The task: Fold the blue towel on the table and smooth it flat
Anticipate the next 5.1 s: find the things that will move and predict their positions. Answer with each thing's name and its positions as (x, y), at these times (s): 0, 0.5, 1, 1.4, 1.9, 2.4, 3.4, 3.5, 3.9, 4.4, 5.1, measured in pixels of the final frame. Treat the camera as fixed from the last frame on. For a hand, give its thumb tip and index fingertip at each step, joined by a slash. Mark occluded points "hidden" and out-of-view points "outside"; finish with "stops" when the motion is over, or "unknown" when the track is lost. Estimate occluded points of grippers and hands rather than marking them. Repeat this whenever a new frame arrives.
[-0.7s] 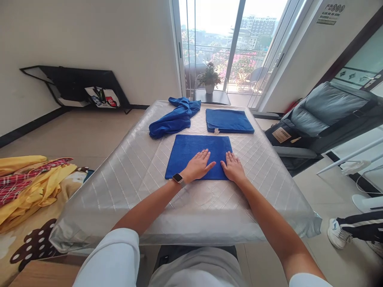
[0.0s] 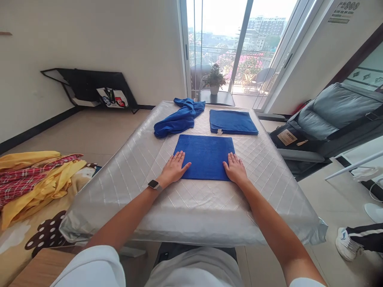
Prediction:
left hand: (192, 163)/(187, 153) (186, 167)/(180, 156) (199, 172)/(196, 159) (224, 182)/(222, 169) (191, 185)/(189, 170) (186, 180)/(178, 167) (223, 169)/(221, 158) (228, 163)/(224, 153) (213, 158)/(209, 149) (187, 152)/(180, 145) (187, 152)/(180, 145)
right hand: (223, 162)/(228, 155) (224, 170)/(227, 160) (222, 175)/(227, 165) (223, 176)/(227, 166) (223, 176)/(227, 166) (224, 175)/(227, 165) (221, 157)/(224, 150) (221, 157)/(224, 151) unknown

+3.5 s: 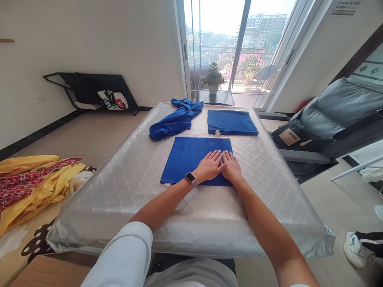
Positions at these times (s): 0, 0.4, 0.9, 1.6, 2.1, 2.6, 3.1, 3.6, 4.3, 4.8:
left hand: (225, 166)/(222, 155) (211, 161)/(207, 151) (183, 154)/(177, 147) (184, 155)/(177, 147) (195, 155)/(190, 147) (219, 152)/(215, 145) (179, 147)/(173, 142) (178, 145)/(175, 139) (214, 172)/(223, 158) unknown

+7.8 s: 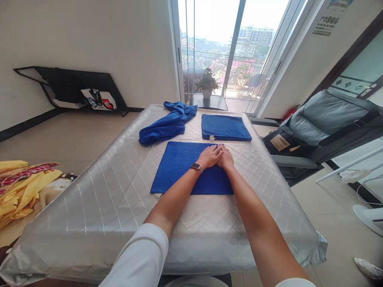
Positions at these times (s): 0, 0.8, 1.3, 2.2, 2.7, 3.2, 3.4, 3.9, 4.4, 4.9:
left hand: (222, 154)/(222, 148) (183, 147)/(178, 141) (183, 147)/(178, 141) (222, 154)/(220, 147) (194, 152)/(188, 145) (178, 152)/(171, 145) (178, 152)/(171, 145) (178, 151)/(170, 144) (225, 176)/(222, 163) (195, 165)/(190, 156)
right hand: (216, 153)/(218, 145) (216, 150)/(219, 144) (216, 155)/(220, 149) (216, 159)/(219, 150) (215, 156)/(220, 150) (216, 156)/(221, 150) (216, 156)/(221, 149) (216, 163)/(221, 155) (217, 168)/(219, 158) (215, 165)/(220, 157)

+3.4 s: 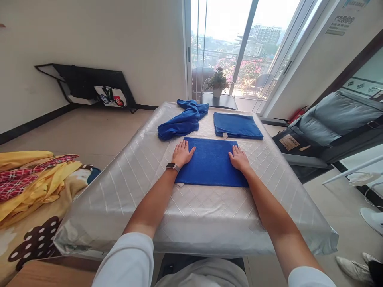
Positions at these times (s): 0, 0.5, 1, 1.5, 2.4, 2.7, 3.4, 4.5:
left hand: (194, 148)/(186, 141) (194, 147)/(186, 140) (240, 171)/(236, 159) (210, 160)/(204, 152) (193, 162)/(185, 153) (208, 171)/(205, 158) (218, 176)/(213, 163) (194, 179)/(188, 165)
right hand: (229, 153)/(233, 147) (230, 159)/(234, 153) (230, 164)/(232, 155) (229, 161)/(233, 154) (232, 169)/(235, 160) (230, 174)/(234, 164) (230, 174)/(234, 164) (231, 167)/(234, 159)

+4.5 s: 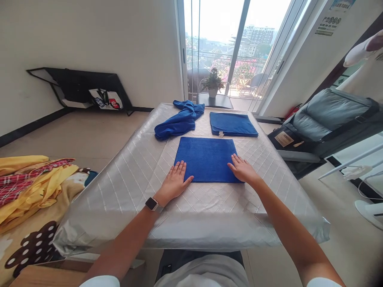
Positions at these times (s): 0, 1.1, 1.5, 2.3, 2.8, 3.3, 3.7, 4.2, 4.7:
left hand: (192, 177)/(186, 164) (226, 167)/(221, 156) (224, 158)/(218, 150) (190, 152)/(182, 146) (191, 152)/(182, 146) (191, 154)/(182, 147) (200, 148)/(190, 142) (228, 145)/(224, 141) (193, 142)/(187, 137)
right hand: (228, 164)/(231, 156) (227, 159)/(229, 152) (227, 159)/(229, 152) (227, 159)/(230, 152) (225, 145)/(227, 139) stops

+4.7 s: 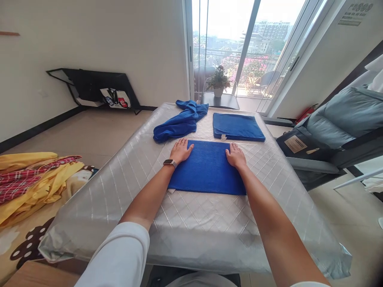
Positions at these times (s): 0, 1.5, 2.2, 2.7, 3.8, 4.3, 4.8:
left hand: (193, 145)/(187, 140) (223, 149)/(218, 144) (195, 145)/(188, 140) (195, 146)/(188, 139) (233, 159)/(231, 152) (188, 158)/(181, 150) (184, 160)/(179, 152)
right hand: (227, 150)/(231, 144) (227, 149)/(231, 144) (227, 150)/(231, 144) (228, 161)/(232, 153) stops

